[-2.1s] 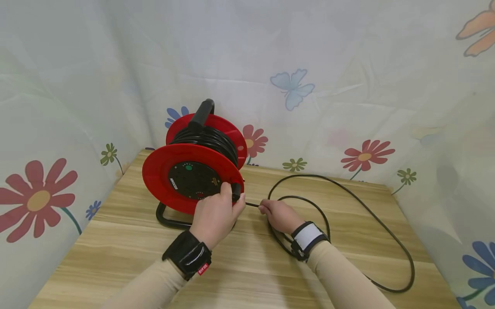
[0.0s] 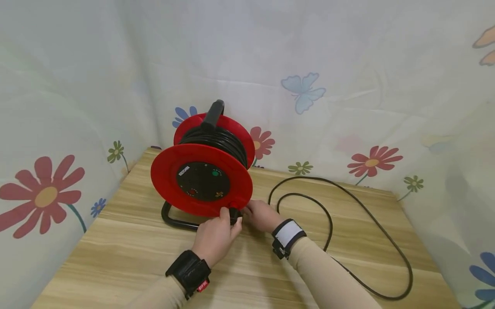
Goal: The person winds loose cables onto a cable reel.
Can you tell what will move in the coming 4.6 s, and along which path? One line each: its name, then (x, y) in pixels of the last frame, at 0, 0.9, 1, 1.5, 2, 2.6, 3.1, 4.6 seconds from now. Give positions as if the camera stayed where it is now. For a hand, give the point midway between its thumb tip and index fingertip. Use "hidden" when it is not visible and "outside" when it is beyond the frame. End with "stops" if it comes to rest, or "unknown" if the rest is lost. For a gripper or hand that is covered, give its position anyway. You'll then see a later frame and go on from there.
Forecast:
black power cable with plug: (326, 210) (307, 214) (309, 216) (323, 212) (325, 210) (323, 212) (325, 215) (315, 221)
left hand: (237, 218) (237, 219) (238, 219) (238, 219) (237, 219) (228, 222) (223, 223) (201, 217)
right hand: (246, 207) (318, 221) (323, 223) (353, 223) (372, 226) (358, 221) (353, 222) (328, 224)

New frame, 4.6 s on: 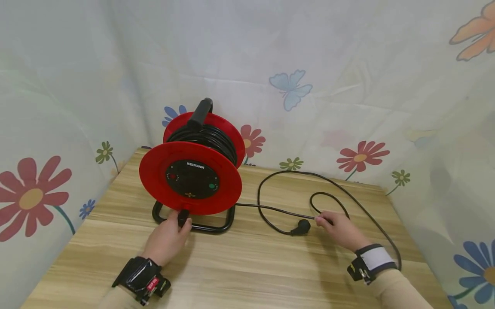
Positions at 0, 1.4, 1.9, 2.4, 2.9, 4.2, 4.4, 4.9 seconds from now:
black power cable with plug: (305, 216) (290, 213) (283, 213) (277, 213) (272, 212) (302, 200) (300, 199) (297, 199)
left hand: (192, 215) (172, 210) (165, 205) (161, 199) (156, 193) (157, 176) (158, 174) (164, 169)
right hand: (318, 219) (296, 215) (288, 214) (282, 214) (276, 214) (262, 216) (259, 216) (253, 217)

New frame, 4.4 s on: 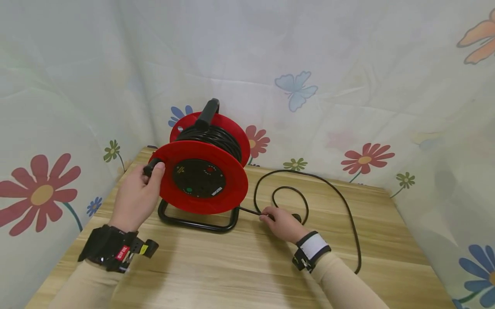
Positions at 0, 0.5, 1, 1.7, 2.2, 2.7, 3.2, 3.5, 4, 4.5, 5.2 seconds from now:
black power cable with plug: (305, 200) (301, 199) (299, 200) (297, 201) (297, 202) (279, 214) (301, 218) (306, 219) (313, 219) (316, 218) (311, 217)
left hand: (166, 172) (172, 168) (181, 164) (194, 164) (196, 164) (192, 163) (187, 163) (186, 163) (186, 163) (194, 163) (202, 164)
right hand: (264, 216) (257, 217) (255, 218) (253, 221) (258, 222) (282, 219) (312, 224) (328, 227) (346, 230) (351, 232) (341, 223)

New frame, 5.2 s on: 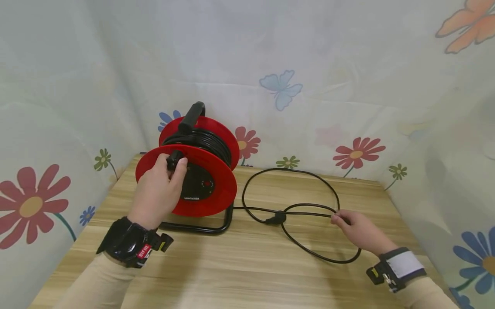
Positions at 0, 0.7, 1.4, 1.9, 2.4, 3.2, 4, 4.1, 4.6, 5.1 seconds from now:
black power cable with plug: (303, 214) (302, 215) (301, 216) (299, 217) (297, 217) (293, 217) (290, 220) (289, 219) (287, 221) (283, 224)
left hand: (187, 166) (195, 168) (202, 172) (209, 175) (217, 180) (225, 186) (229, 189) (229, 190) (231, 194) (233, 199)
right hand: (333, 218) (327, 220) (322, 221) (318, 221) (314, 221) (307, 221) (301, 221) (300, 221) (296, 221) (291, 222)

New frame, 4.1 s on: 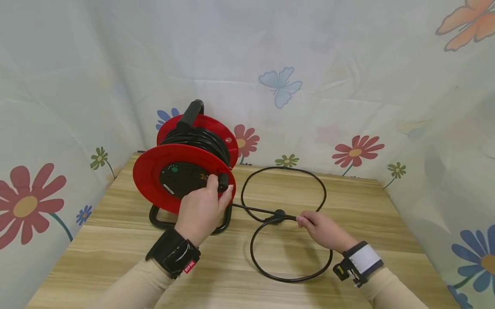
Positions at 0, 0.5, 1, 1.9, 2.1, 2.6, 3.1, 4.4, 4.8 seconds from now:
black power cable with plug: (289, 218) (287, 220) (283, 223) (276, 224) (279, 224) (306, 222) (314, 211) (308, 217) (307, 218)
left hand: (228, 188) (231, 192) (233, 197) (230, 211) (229, 211) (230, 212) (230, 213) (220, 218) (216, 219)
right hand: (300, 219) (296, 220) (291, 220) (282, 222) (287, 226) (331, 234) (347, 221) (331, 223) (326, 224)

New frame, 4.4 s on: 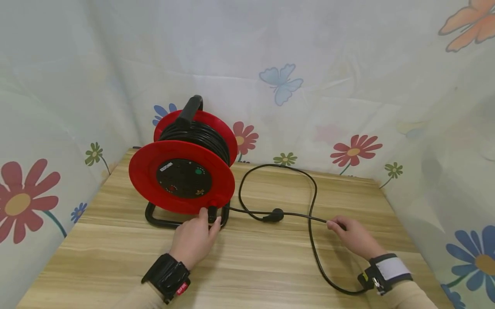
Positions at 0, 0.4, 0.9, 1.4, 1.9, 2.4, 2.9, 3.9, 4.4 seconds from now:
black power cable with plug: (306, 216) (304, 217) (302, 219) (298, 220) (294, 221) (290, 221) (287, 219) (281, 221) (282, 220)
left hand: (218, 216) (214, 218) (211, 220) (202, 222) (198, 220) (192, 222) (183, 220) (173, 213) (166, 210)
right hand: (329, 222) (324, 223) (321, 224) (312, 224) (306, 225) (300, 224) (295, 223) (292, 225) (307, 226)

